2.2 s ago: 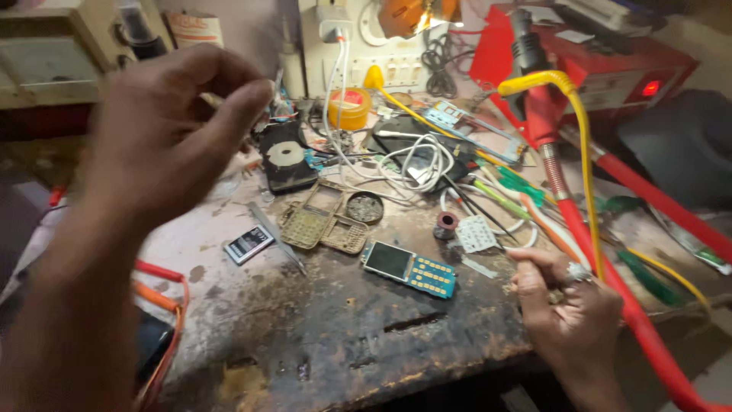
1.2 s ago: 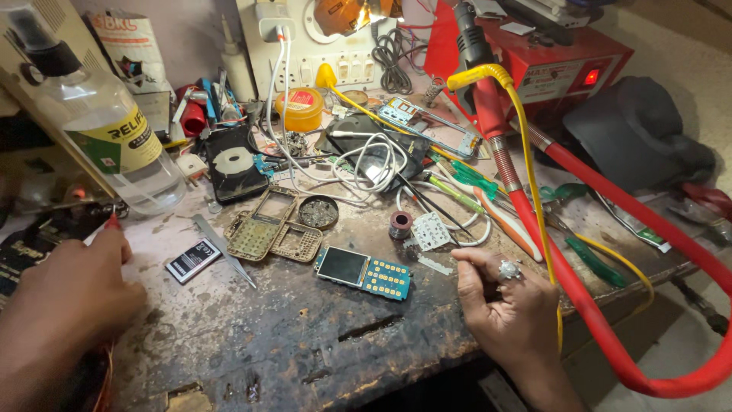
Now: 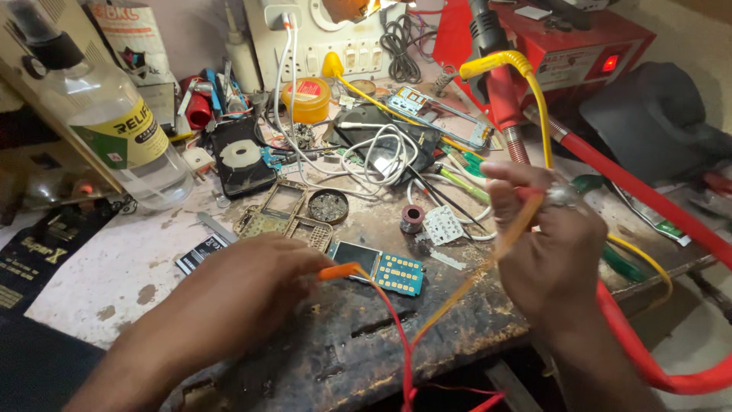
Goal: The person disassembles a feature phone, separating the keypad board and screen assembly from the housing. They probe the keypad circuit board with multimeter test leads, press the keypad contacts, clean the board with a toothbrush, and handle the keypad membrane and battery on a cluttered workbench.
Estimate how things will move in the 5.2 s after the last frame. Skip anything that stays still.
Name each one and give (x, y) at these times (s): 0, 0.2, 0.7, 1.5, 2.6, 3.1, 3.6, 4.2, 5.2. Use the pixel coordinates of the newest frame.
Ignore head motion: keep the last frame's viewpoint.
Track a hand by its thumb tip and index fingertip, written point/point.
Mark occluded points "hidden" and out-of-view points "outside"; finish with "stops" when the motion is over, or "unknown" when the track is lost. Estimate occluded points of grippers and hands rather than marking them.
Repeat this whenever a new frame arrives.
red test probe: (513, 261) (551, 239) (504, 250) (476, 292) (273, 228) (253, 226) (231, 224) (298, 247) (305, 311)
orange test probe with indicator light: (332, 272) (295, 247) (440, 333) (407, 341) (411, 388) hidden hidden (485, 315) (538, 321)
left hand: (306, 289)/(323, 273) (314, 222)/(337, 200) (435, 252)/(437, 188) (439, 275)/(466, 238) (327, 237)/(325, 239) outside (285, 246)/(291, 238) (330, 264)/(324, 257) (326, 311)/(334, 295)
right hand: (494, 183)/(494, 173) (508, 219)/(485, 178) (465, 217)/(459, 196) (457, 286)/(444, 257) (428, 391)/(417, 359) unknown

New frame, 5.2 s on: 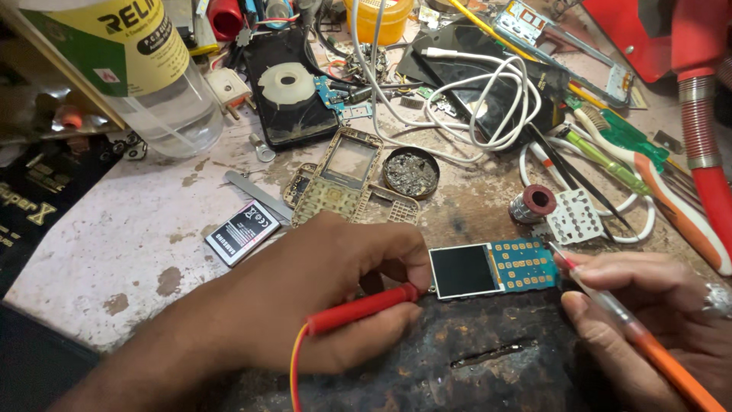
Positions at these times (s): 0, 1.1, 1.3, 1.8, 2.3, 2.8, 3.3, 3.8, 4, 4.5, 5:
red test probe: (364, 308) (360, 305) (359, 303) (350, 305) (346, 301) (355, 294) (355, 292) (355, 291) (354, 291) (346, 291) (342, 292)
orange test probe with indicator light: (640, 338) (653, 335) (651, 335) (668, 319) (676, 321) (664, 312) (664, 312) (662, 312) (661, 313) (670, 316) (673, 317)
left hand: (403, 323)/(406, 296) (400, 315)/(408, 298) (399, 316)/(404, 299) (395, 317)/(398, 298) (395, 313)/(400, 297) (400, 306)/(402, 290) (405, 302)/(407, 291) (407, 301)/(407, 287) (404, 302)/(406, 289) (398, 300)/(403, 291) (393, 301)/(401, 289)
right hand: (576, 300)/(600, 277) (595, 313)/(588, 284) (595, 317)/(598, 290) (601, 313)/(597, 287) (598, 312)/(598, 297) (609, 308)/(611, 286) (611, 309)/(611, 286) (609, 309)/(609, 287) (609, 309)/(609, 288) (598, 310)/(608, 292) (596, 306)/(606, 293)

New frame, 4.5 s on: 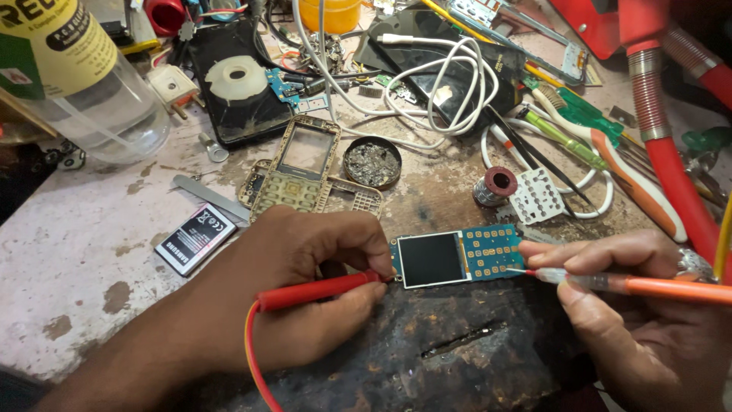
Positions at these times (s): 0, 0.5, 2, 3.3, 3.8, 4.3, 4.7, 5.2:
orange test probe with indicator light: (635, 285) (637, 286) (644, 299) (637, 300) stops
right hand: (569, 286)/(577, 268) (566, 282)/(574, 268) (557, 293)/(564, 275) (550, 294)/(559, 278) (546, 296)/(554, 281) stops

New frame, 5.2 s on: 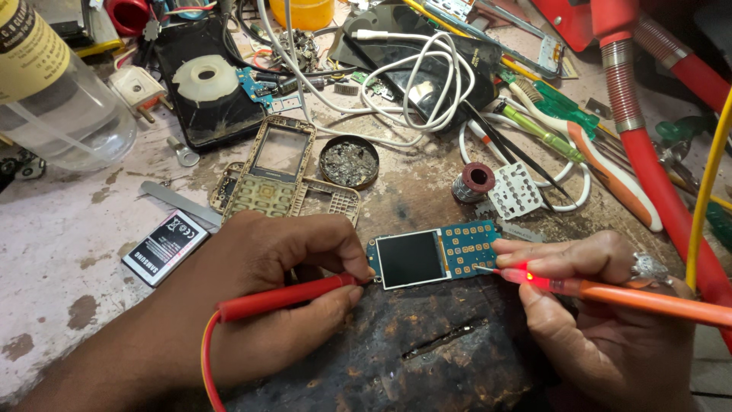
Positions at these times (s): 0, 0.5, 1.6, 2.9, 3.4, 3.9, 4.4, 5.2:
orange test probe with indicator light: (615, 294) (616, 291) (616, 293) (620, 285) (607, 274) (609, 275) (622, 269) (579, 326)
right hand: (528, 289)/(536, 276) (533, 286)/(540, 270) (527, 287)/(537, 271) (533, 281)/(544, 265) (526, 276)/(534, 257) (528, 274)/(537, 258) (538, 266)/(549, 254) (509, 289)/(529, 275)

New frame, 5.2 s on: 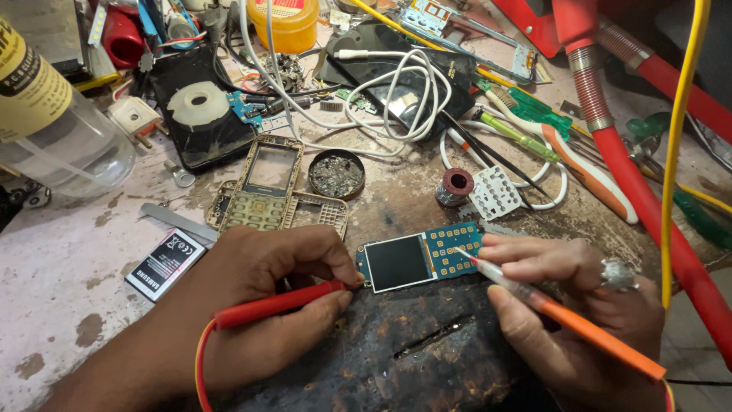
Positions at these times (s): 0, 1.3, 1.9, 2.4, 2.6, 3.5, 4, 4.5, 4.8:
red test probe: (280, 303) (325, 185) outside (279, 139) stops
orange test probe with indicator light: (568, 319) (495, 264) outside (301, 178) stops
small metal blade: (504, 231) (504, 231) (504, 231) (504, 231) (504, 231) (523, 355) (498, 241) (479, 241) hidden
left hand: (338, 308)/(342, 292) (366, 167)/(320, 27) (214, 31)/(172, 11) (241, 226)/(205, 87) (419, 309)/(396, 189) (420, 295)/(400, 188) (438, 309)/(404, 199) (437, 317)/(403, 215) (436, 316)/(403, 218)
right hand: (501, 288)/(518, 272) (413, 241)/(418, 105) outside (490, 205)/(479, 185) (510, 229)/(509, 203) (549, 367)/(533, 348) (511, 269)/(510, 248) (495, 275)/(496, 251) (483, 274)/(485, 257)

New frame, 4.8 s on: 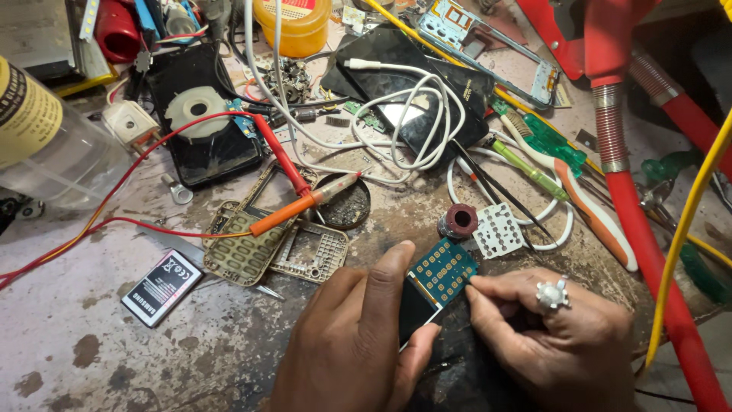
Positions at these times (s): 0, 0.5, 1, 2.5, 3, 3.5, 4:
right hand: (476, 296)/(480, 279) (476, 294)/(481, 278) (479, 296)/(482, 280) (472, 300)/(478, 284) (476, 303)/(479, 289) (470, 306)/(472, 289) (465, 313)/(471, 295)

